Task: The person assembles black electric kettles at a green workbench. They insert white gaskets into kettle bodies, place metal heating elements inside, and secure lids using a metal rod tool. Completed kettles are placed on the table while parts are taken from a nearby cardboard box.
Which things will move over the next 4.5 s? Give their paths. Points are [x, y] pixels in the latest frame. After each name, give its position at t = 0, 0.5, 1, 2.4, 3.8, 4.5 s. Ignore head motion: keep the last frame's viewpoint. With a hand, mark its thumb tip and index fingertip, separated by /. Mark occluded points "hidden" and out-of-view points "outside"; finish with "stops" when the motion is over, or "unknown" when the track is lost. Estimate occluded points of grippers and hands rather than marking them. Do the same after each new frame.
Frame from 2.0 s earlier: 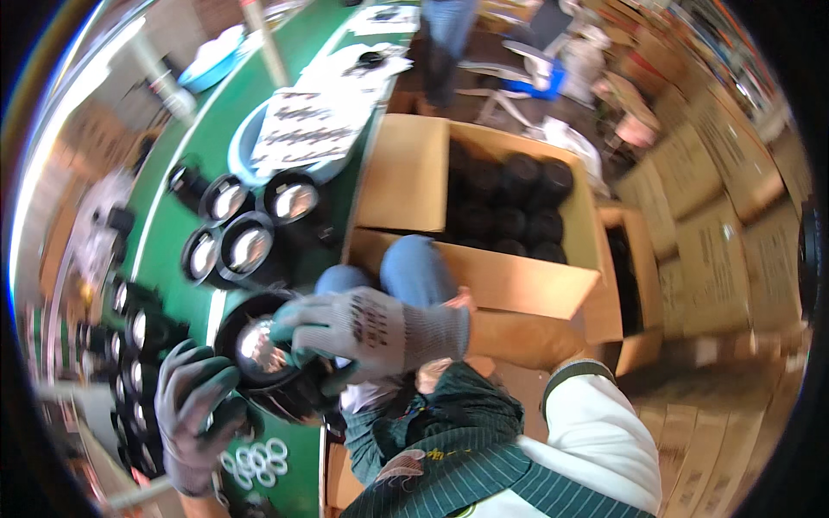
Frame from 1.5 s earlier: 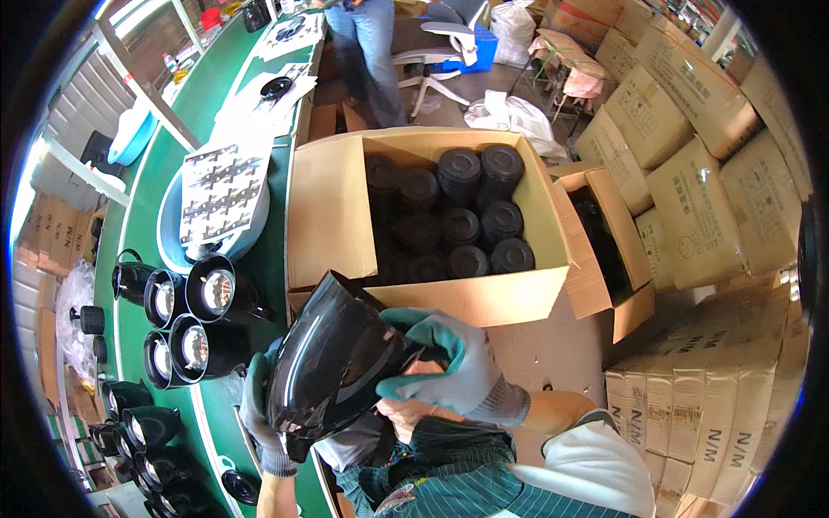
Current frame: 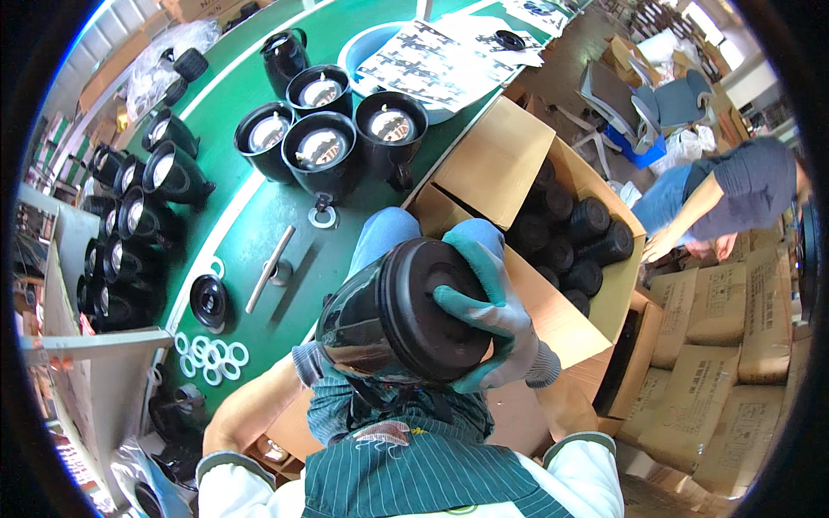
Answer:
black kettle body: [369, 317] [389, 331] [390, 329] [388, 314] [494, 327] [470, 310]
round black base cap: [438, 311] [464, 317] [478, 320] [480, 301] hidden hidden
left hand: [388, 344]/[408, 329] [375, 357]/[396, 345] [319, 315]/[326, 292] [328, 300]/[338, 272] [442, 413]/[435, 292] [451, 409]/[418, 370]
right hand: [451, 400]/[435, 295] [451, 401]/[443, 298] [478, 357]/[467, 307] [485, 291]/[466, 266] [527, 287]/[484, 266] [527, 301]/[490, 266]

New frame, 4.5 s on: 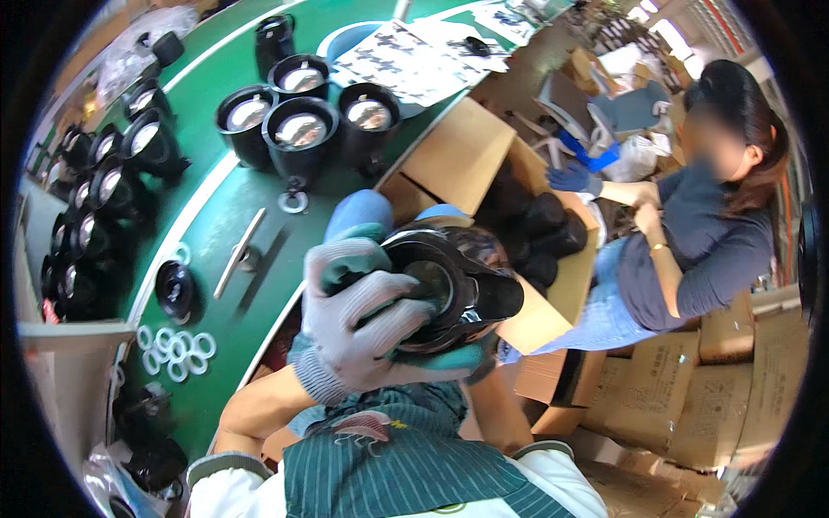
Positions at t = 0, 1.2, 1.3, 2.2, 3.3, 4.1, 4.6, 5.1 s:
black kettle body: [440, 285] [375, 343] stops
metal T-handle rod tool: [241, 254] [403, 245] [407, 256] [377, 284] [379, 291] [367, 318] [364, 259] [374, 274]
left hand: [449, 357]/[421, 313] [370, 280]/[362, 237] [380, 295]/[366, 249] [385, 253]/[363, 272] [429, 269]/[414, 268] [389, 294]/[362, 282] [397, 290]/[351, 247] [386, 318]/[377, 255]
right hand: [495, 272]/[458, 243] [442, 233]/[406, 210] [429, 209]/[401, 193] [448, 307]/[433, 333] [410, 407]/[411, 401] [441, 305]/[419, 284] [366, 203]/[344, 221] [393, 226]/[373, 238]

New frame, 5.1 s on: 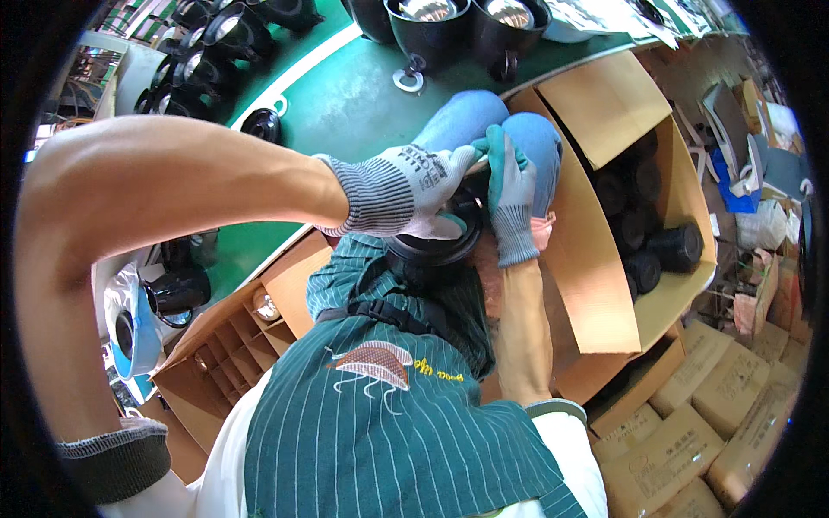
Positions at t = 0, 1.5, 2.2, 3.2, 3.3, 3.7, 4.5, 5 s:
black kettle body: [430, 256] [372, 14] outside stops
black kettle body: outside outside outside [437, 56] [505, 121] [501, 166] [450, 142] [475, 138]
round black base cap: [437, 233] outside hidden hidden hidden hidden [662, 191] [569, 157]
metal T-handle rod tool: [460, 175] hidden [328, 114] stops
left hand: [449, 225]/[468, 153] [305, 57]/[272, 27] outside [319, 53]/outside [334, 114]/[372, 39] [453, 123]/[459, 88] [452, 126]/[457, 105] [474, 158]/[494, 129]
right hand: [501, 131]/[474, 138] [528, 11]/[472, 5] [517, 124]/[486, 122] [473, 136]/[519, 73] [531, 209]/[598, 122] [553, 260]/[585, 220] [644, 180]/[673, 183] [542, 237]/[582, 136]

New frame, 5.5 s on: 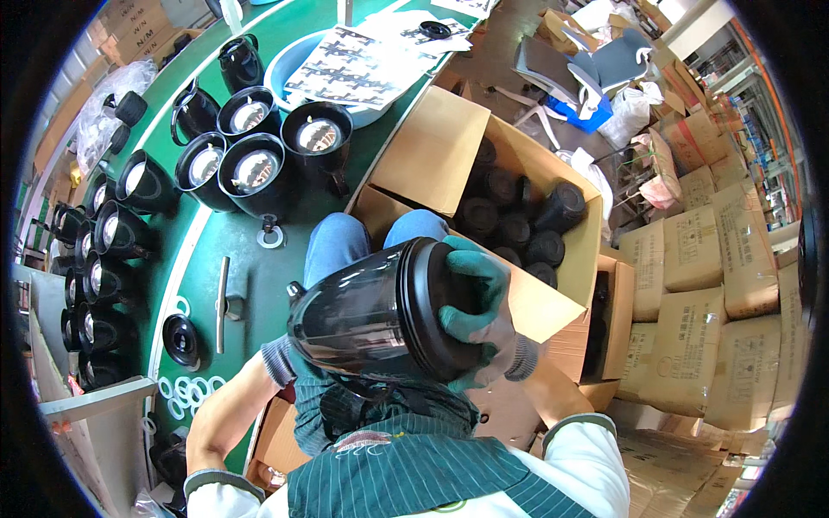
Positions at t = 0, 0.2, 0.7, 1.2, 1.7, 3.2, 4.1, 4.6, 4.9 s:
black kettle body: [363, 317] [360, 310] [367, 317] [368, 318] [354, 315] [371, 355] [357, 364] stops
round black base cap: [443, 311] [444, 298] [453, 312] [448, 302] [437, 300] [371, 319] [351, 343] stops
metal T-handle rod tool: [225, 306] [225, 306] [225, 306] [225, 306] [225, 306] [308, 271] [353, 332] [349, 326] [320, 289]
left hand: [368, 337]/[377, 296] [359, 335]/[367, 296] [361, 332]/[373, 298] [309, 324]/[328, 305] [293, 308]/[304, 295] [307, 312]/[299, 266] [319, 303]/[331, 269] [376, 269]/[381, 274] [249, 264]/[271, 247]
right hand: [449, 376]/[439, 303] [445, 354]/[435, 277] [460, 404]/[447, 279] [465, 310]/[456, 274] [413, 365]/[426, 251] [462, 270]/[413, 247] [421, 312]/[395, 332] [348, 436]/[349, 418] [366, 426]/[370, 315]

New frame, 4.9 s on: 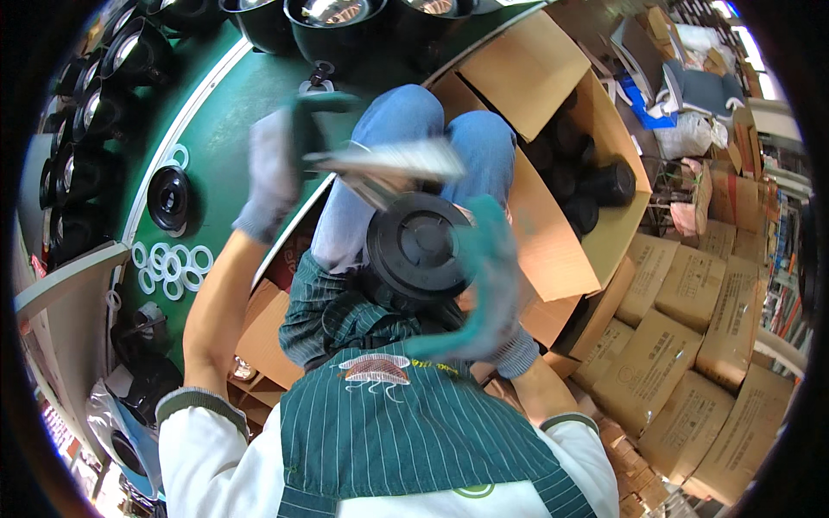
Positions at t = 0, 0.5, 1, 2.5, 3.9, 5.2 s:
black kettle body: [414, 278] [422, 271] [495, 208] outside stops
black kettle body: outside outside outside outside [555, 201] [404, 138]
round black base cap: [422, 243] [439, 238] hidden hidden hidden [563, 138]
metal T-handle rod tool: [382, 166] [239, 157] [239, 167] stops
left hand: [301, 107]/[332, 96] [239, 178]/[218, 166] [426, 330]/[457, 260] [193, 4]/outside [400, 135]/[394, 103] [400, 179]/[410, 160]
right hand: [404, 356]/[460, 221] [419, 285]/[441, 231] [564, 212]/[540, 168] [424, 169]/[404, 158] [532, 320]/[538, 281] [536, 233]/[561, 168]

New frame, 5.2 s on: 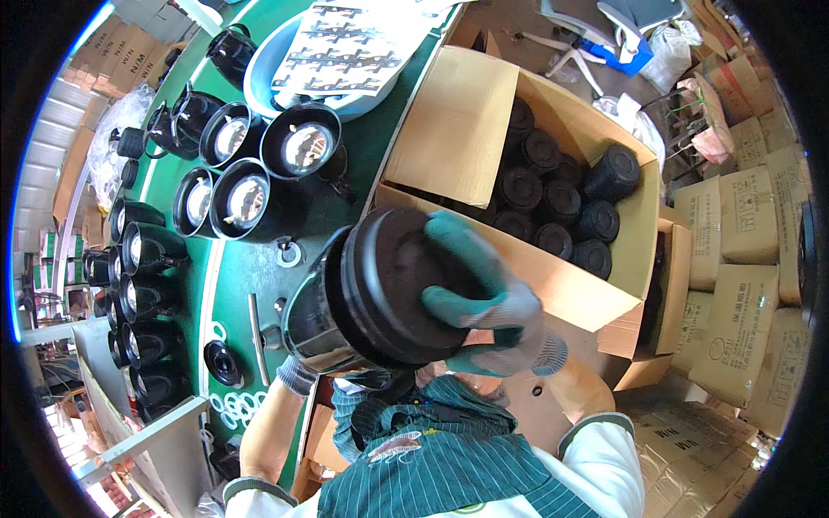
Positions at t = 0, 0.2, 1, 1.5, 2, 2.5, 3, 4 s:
black kettle body: [330, 311] [348, 341] [375, 336] [375, 347] [371, 333] [375, 325] [372, 340] [423, 346]
round black base cap: [412, 285] [397, 349] [467, 361] [463, 382] [456, 372] [473, 327] [473, 340] [521, 394]
left hand: [357, 329]/[367, 301] [372, 359]/[386, 329] [303, 348]/[290, 320] [302, 360]/[295, 331] [302, 348]/[303, 328] [291, 350]/[279, 322] [300, 371]/[286, 340] [301, 384]/[325, 320]
right hand: [448, 364]/[428, 311] [443, 416]/[416, 387] [448, 421]/[448, 300] [449, 423]/[450, 301] [438, 391]/[431, 296] [455, 349]/[436, 277] [499, 344]/[464, 292] [522, 437]/[532, 308]

